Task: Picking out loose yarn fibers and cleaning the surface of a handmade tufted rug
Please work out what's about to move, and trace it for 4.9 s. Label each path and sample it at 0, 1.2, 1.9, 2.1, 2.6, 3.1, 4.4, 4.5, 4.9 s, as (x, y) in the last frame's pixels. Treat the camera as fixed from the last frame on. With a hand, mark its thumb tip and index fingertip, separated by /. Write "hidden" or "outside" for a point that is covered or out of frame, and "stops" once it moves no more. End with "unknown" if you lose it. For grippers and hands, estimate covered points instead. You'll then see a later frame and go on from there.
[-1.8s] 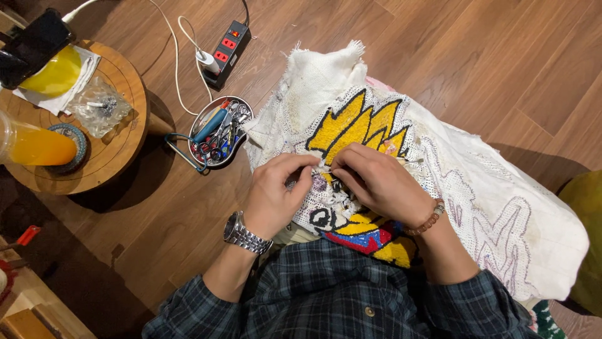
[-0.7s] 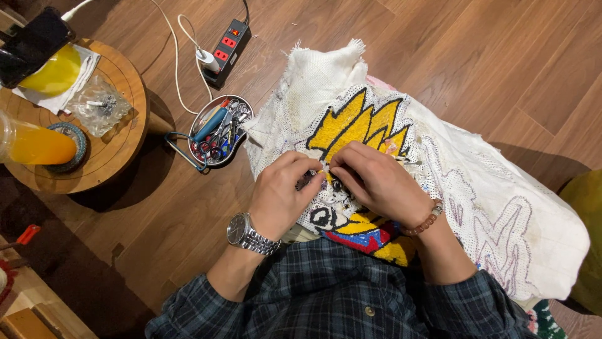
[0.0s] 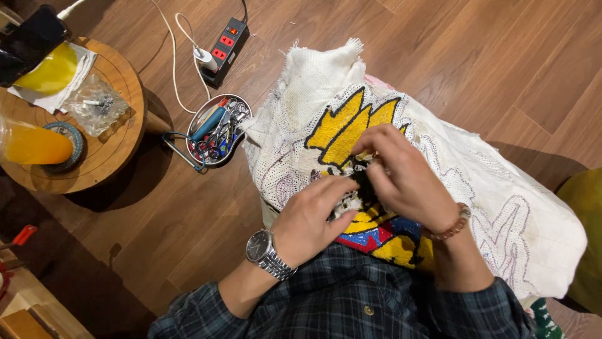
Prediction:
left hand: (348, 209)/(356, 188) (319, 182)/(318, 164) (320, 180)/(313, 166) (318, 181)/(312, 169) (314, 182)/(312, 184) (302, 178)/(304, 178) (309, 182)/(309, 170) (310, 182)/(308, 169) (313, 181)/(307, 162)
right hand: (373, 162)/(356, 153) (335, 183)/(327, 174) (335, 181)/(327, 176) (334, 184)/(325, 177) (333, 179)/(327, 176) (334, 179)/(327, 175) (328, 182)/(322, 177) stops

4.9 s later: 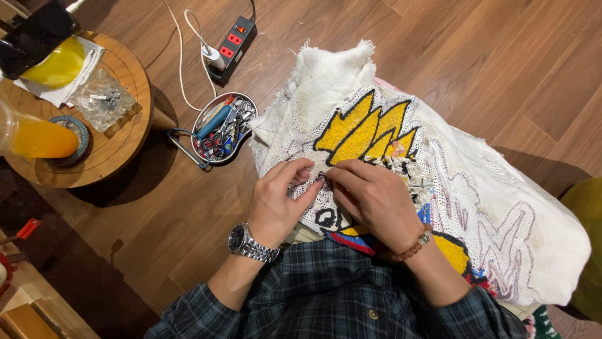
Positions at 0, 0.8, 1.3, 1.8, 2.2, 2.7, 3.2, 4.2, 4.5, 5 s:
left hand: (318, 184)/(312, 164) (320, 185)/(312, 163) (319, 184)/(311, 164) (320, 185)/(312, 163) (319, 184)/(311, 163) (320, 183)/(312, 163) (320, 185)/(315, 164) (309, 174)/(311, 174) (308, 181)/(312, 175) (312, 186)/(313, 173)

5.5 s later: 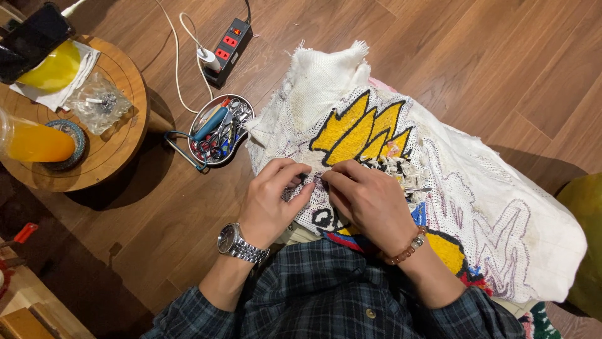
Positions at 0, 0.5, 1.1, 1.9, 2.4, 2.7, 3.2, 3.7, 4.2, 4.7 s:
left hand: (310, 186)/(310, 170) (311, 185)/(309, 169) (313, 188)/(312, 169) (312, 181)/(316, 177) (366, 189)/(360, 159) (318, 176)/(296, 135) (310, 166)/(305, 140) (293, 154)/(293, 135) stops
right hand: (329, 187)/(326, 183) (333, 183)/(321, 179) (332, 185)/(320, 180) (400, 161)/(398, 152) (415, 155)/(409, 148) (391, 161)/(383, 149) (369, 186)/(359, 174) (324, 182)/(319, 173) (360, 166)/(357, 164) (342, 177)/(339, 174)

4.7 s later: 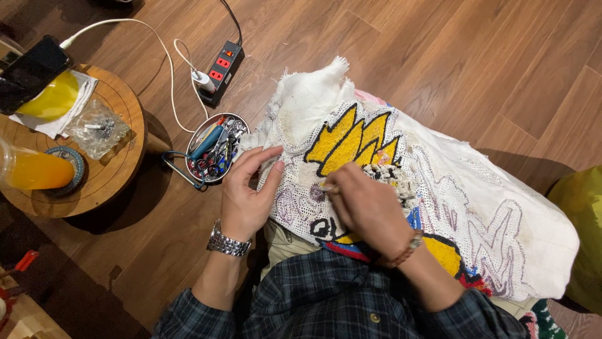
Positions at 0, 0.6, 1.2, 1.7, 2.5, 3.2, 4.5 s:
left hand: (279, 165)/(282, 150) (324, 200)/(321, 161) (322, 198)/(322, 162) (322, 196)/(319, 162) (323, 202)/(319, 162) stops
right hand: (332, 188)/(330, 185) (322, 190)/(317, 182) (319, 194)/(312, 187) (322, 193)/(319, 188) stops

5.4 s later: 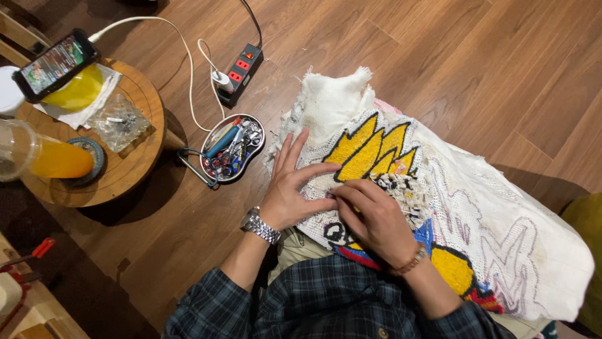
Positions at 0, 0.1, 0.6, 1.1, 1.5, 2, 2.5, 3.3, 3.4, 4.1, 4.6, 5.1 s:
left hand: (343, 206)/(339, 166) (343, 208)/(339, 166) (333, 210)/(339, 166) stops

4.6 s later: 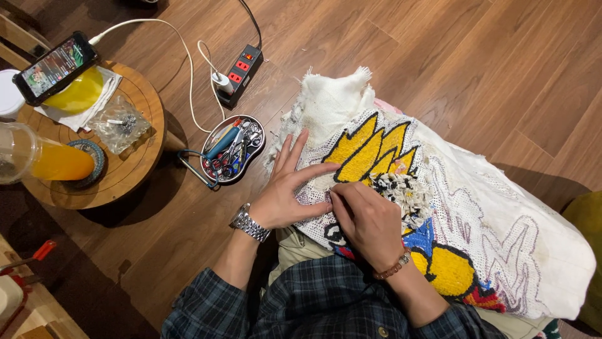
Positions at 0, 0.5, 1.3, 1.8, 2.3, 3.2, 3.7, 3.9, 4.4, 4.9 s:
left hand: (330, 207)/(336, 165) (330, 208)/(337, 165) (324, 197)/(328, 195) (330, 185)/(326, 185) (333, 169)/(344, 165) (321, 196)/(325, 182) (326, 202)/(326, 182) stops
right hand: (334, 194)/(333, 194) (335, 193)/(334, 192) (344, 199)/(343, 198) (346, 200)/(344, 197) (345, 199)/(342, 197) (342, 196)/(339, 194) (340, 197)/(336, 194) (340, 194)/(337, 193) (340, 201)/(336, 197) (339, 196)/(336, 195)

